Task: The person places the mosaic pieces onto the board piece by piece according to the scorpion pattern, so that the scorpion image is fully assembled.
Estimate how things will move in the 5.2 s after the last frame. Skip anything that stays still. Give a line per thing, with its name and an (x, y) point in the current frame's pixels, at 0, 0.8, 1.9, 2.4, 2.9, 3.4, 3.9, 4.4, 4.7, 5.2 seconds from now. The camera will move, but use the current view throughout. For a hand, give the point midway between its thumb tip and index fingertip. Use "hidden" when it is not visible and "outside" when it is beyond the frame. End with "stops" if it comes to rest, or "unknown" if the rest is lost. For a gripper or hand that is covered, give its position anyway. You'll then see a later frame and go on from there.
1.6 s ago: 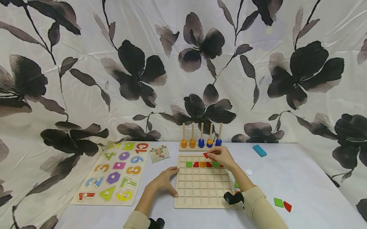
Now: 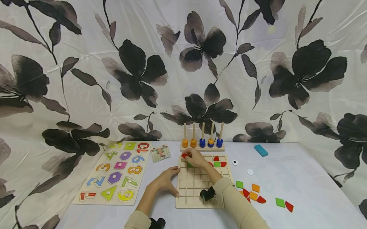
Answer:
red quarter-circle mosaic piece: (185, 155) (183, 157) (183, 163) stops
right hand: (179, 155) (179, 156) (179, 163) (181, 163) (215, 160) (250, 177) (250, 186) (249, 187) (245, 183) (239, 194)

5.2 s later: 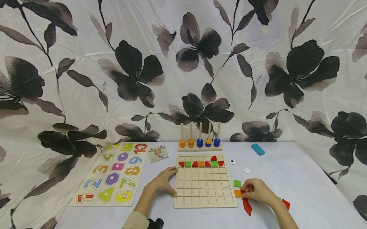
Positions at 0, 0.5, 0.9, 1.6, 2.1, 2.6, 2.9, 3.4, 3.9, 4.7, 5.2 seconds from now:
red quarter-circle mosaic piece: (259, 198) (260, 197) (262, 196) (225, 156) (203, 146) (197, 146) (197, 146) (195, 147) (192, 154) (192, 158) (193, 158)
right hand: (236, 193) (251, 195) (254, 195) (218, 155) (197, 147) (191, 145) (190, 146) (189, 146) (186, 152) (186, 157) (186, 157)

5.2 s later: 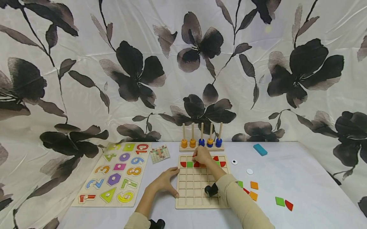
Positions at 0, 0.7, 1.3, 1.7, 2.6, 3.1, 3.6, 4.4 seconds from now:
right hand: (188, 157) (182, 156) (184, 158) (184, 157) (187, 158) (210, 161) (239, 182) (246, 194)

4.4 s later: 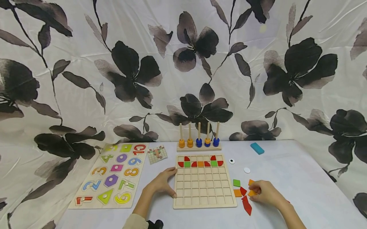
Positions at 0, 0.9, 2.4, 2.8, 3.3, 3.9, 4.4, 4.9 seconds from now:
orange square mosaic piece: (252, 193) (255, 195) (198, 169) (201, 168) stops
right hand: (243, 193) (249, 194) (192, 168) (193, 168) (198, 172) (242, 178) (265, 191) (268, 196)

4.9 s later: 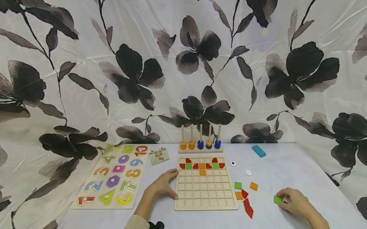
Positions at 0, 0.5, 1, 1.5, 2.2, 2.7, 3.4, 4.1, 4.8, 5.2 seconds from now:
green square mosaic piece: (278, 200) (269, 189) (226, 166) (209, 166) (209, 172) stops
green square mosaic piece: (238, 185) (238, 185) (238, 185) (238, 185) (238, 185) (238, 185) (237, 188) (220, 167) (195, 169) (195, 172)
right hand: (269, 199) (262, 187) (221, 163) (204, 163) (206, 173) (229, 179) (231, 188) (214, 166) (190, 168) (191, 173)

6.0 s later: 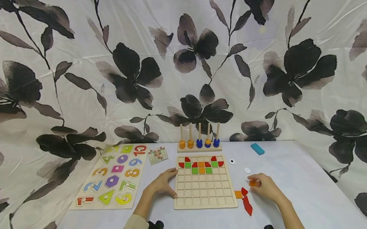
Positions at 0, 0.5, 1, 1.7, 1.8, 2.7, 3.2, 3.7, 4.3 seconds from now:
orange square mosaic piece: (253, 183) (253, 185) (238, 172) (202, 173) (202, 172) (202, 177) stops
right hand: (242, 183) (245, 184) (232, 171) (197, 170) (196, 170) (203, 181) (236, 184) (237, 193) (240, 188)

